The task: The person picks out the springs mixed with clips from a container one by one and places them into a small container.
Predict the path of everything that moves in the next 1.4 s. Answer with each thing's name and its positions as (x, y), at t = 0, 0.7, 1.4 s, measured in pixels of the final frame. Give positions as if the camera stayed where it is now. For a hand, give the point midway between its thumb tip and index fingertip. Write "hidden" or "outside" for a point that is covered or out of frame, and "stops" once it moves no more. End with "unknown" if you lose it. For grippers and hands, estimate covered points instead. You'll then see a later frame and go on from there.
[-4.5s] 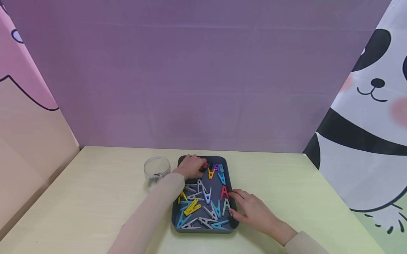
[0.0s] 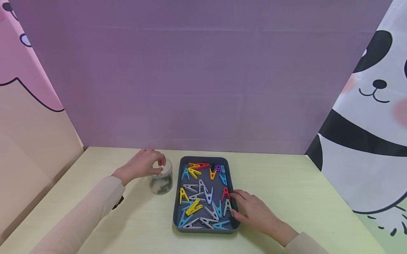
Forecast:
left hand: (173, 167) (186, 162) (207, 170)

